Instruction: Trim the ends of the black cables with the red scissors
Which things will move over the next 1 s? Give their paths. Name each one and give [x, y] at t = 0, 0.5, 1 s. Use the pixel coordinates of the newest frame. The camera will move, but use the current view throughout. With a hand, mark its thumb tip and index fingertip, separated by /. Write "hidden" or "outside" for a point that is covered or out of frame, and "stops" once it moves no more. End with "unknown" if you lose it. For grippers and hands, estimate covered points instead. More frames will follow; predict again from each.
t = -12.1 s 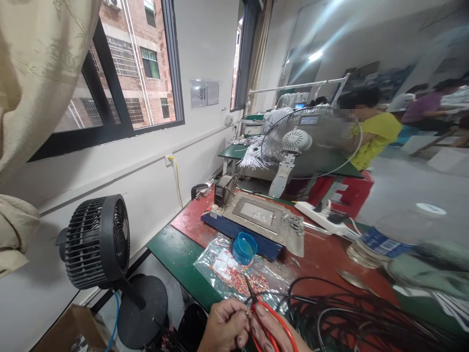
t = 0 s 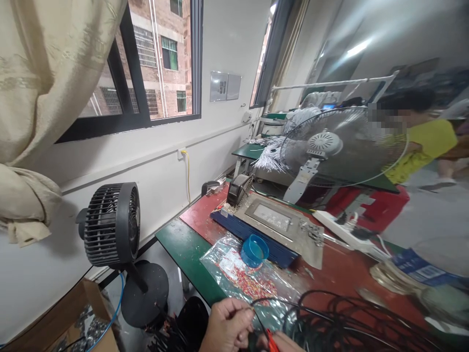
left hand: [251, 308]/[250, 315] [260, 316]/[256, 320] [256, 318]/[256, 318]

